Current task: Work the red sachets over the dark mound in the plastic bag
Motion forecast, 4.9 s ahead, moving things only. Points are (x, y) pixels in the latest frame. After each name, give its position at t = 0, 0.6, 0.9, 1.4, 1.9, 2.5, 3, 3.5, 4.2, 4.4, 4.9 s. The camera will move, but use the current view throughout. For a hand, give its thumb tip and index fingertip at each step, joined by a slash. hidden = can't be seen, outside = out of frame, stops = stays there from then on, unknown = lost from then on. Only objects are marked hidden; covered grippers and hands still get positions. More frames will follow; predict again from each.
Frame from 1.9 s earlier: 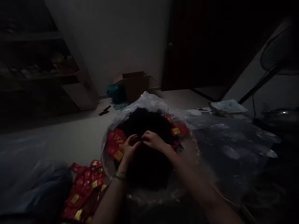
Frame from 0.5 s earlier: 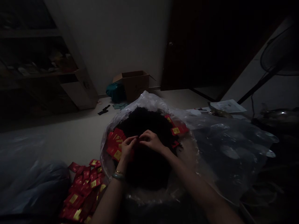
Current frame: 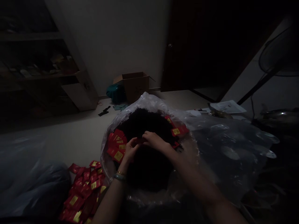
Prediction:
red sachet with gold label: (139, 143) (140, 146) (141, 148) (138, 149) (136, 147) (139, 152) stops
black corded handheld heat sealer: hidden hidden hidden hidden (153, 143) (141, 141) (141, 141) (142, 140) (145, 137) (144, 139) (143, 140)
left hand: (140, 143)/(139, 138) (139, 141)/(139, 139) (137, 140)/(137, 140) (144, 145)/(141, 142) (141, 142)/(139, 140) (145, 148)/(143, 145) (145, 146)/(142, 143) (138, 140)/(138, 144) (144, 144)/(143, 142) stops
right hand: (144, 143)/(142, 141) (143, 140)/(141, 138) (140, 138)/(142, 138) (141, 138)/(141, 139) (159, 150)/(157, 142) (142, 144)/(144, 143) (143, 141)/(146, 143) (142, 144)/(142, 141) (146, 140)/(144, 139) (145, 142)/(144, 140) (145, 143)/(143, 142)

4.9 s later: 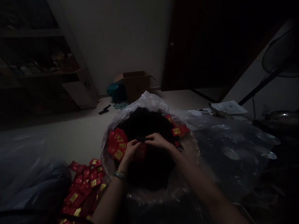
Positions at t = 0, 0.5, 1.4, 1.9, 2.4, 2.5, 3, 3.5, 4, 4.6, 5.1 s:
red sachet with gold label: (140, 150) (139, 149) (127, 132) hidden hidden hidden hidden hidden hidden hidden hidden
red sachet with gold label: hidden hidden hidden hidden (131, 136) (132, 137) (137, 137) (139, 138) (139, 138) (141, 143) (142, 141)
black corded handheld heat sealer: (143, 139) (149, 139) (154, 141) (158, 142) stops
left hand: (143, 142)/(142, 142) (139, 139)/(138, 142) (127, 137)/(130, 137) (123, 139)/(124, 137) (130, 136)/(129, 135) (132, 137)/(132, 137) (136, 140)/(137, 137) (137, 141)/(138, 137) (135, 137)/(137, 137) (139, 142)/(139, 142) (143, 146)/(141, 135)
right hand: (145, 142)/(144, 141) (146, 141)/(146, 137) (140, 132)/(136, 129) (134, 156)/(134, 155) (138, 143)/(139, 143) (139, 143)/(140, 138) (140, 134)/(137, 130) (139, 136)/(140, 134) (143, 137)/(142, 137) (143, 146)/(142, 147) (143, 133)/(140, 143)

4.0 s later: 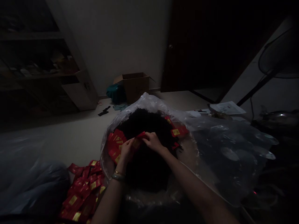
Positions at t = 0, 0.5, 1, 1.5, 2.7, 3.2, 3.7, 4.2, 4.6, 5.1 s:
red sachet with gold label: (139, 139) (140, 145) (142, 143) (140, 143) (134, 141) (135, 141) (135, 146) (132, 154) (128, 163) (128, 163)
handful of dark tea leaves: hidden hidden hidden hidden hidden hidden (147, 139) (150, 136) (148, 124) (145, 127)
left hand: (135, 139)/(136, 138) (138, 143)/(139, 143) (142, 147)/(140, 137) (139, 147)/(138, 139) (137, 142)/(131, 135) (130, 143)/(131, 135) (132, 144)/(133, 135) unknown
right hand: (143, 139)/(141, 139) (142, 148)/(142, 148) (142, 135)/(139, 144) unknown

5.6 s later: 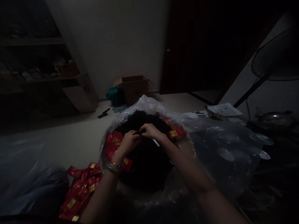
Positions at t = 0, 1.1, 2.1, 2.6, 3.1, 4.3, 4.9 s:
red sachet with gold label: (126, 164) (126, 164) (126, 164) (126, 164) (126, 164) (141, 142) (140, 146)
right hand: (143, 134)/(138, 133) (141, 135)/(138, 135) (144, 140)/(144, 139) (142, 139)/(142, 139) (143, 138)/(141, 139) (145, 139)/(144, 139) (143, 138)/(144, 136)

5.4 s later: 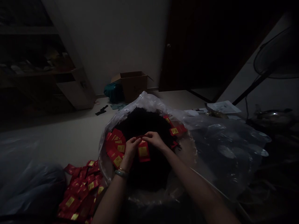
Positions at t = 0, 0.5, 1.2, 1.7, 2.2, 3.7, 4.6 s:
black corded handheld heat sealer: hidden hidden (157, 140) (154, 142) (152, 135) (146, 138) (145, 138)
left hand: (141, 139)/(140, 139) (149, 145)/(147, 143) (146, 141)/(144, 140) (147, 142)/(145, 141) (147, 143)/(145, 141) (148, 146)/(147, 144) (149, 146)/(147, 144)
right hand: (142, 138)/(144, 138) (143, 137)/(144, 136) (160, 141)/(161, 139) (156, 150)/(157, 143) (152, 134)/(151, 134) (147, 141)/(146, 139) (147, 140)/(145, 139)

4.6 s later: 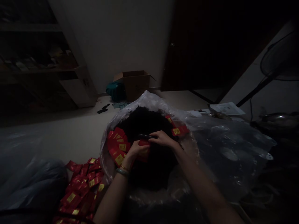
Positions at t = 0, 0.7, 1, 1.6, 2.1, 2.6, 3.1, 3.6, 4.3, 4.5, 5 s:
red sachet with gold label: (143, 151) (142, 149) (142, 149) (144, 151) (141, 139) (99, 171) hidden hidden hidden hidden hidden
red sachet with gold label: hidden hidden hidden hidden hidden hidden (119, 133) (119, 133) (138, 139) (139, 145) (139, 142)
black corded handheld heat sealer: (147, 137) (152, 131) (154, 138) (154, 139) (155, 139) (155, 140) (155, 140) (155, 140) hidden hidden hidden
left hand: (150, 146)/(149, 143) (145, 139)/(144, 138) (142, 137)/(142, 139) (141, 137)/(141, 141) (132, 134)/(138, 135) (141, 138)/(140, 136) (127, 143)/(125, 133) (122, 142)/(121, 130) (135, 140)/(132, 131) (132, 146)/(128, 133) (137, 143)/(137, 139)
right hand: (149, 140)/(147, 138) (151, 136)/(152, 132) (153, 140)/(154, 136) (143, 137)/(143, 139) (146, 129)/(148, 132) (136, 136)/(134, 135) (144, 141)/(141, 140) (142, 146)/(139, 145) (145, 140)/(145, 137) (146, 142)/(143, 137) (145, 142)/(141, 136)

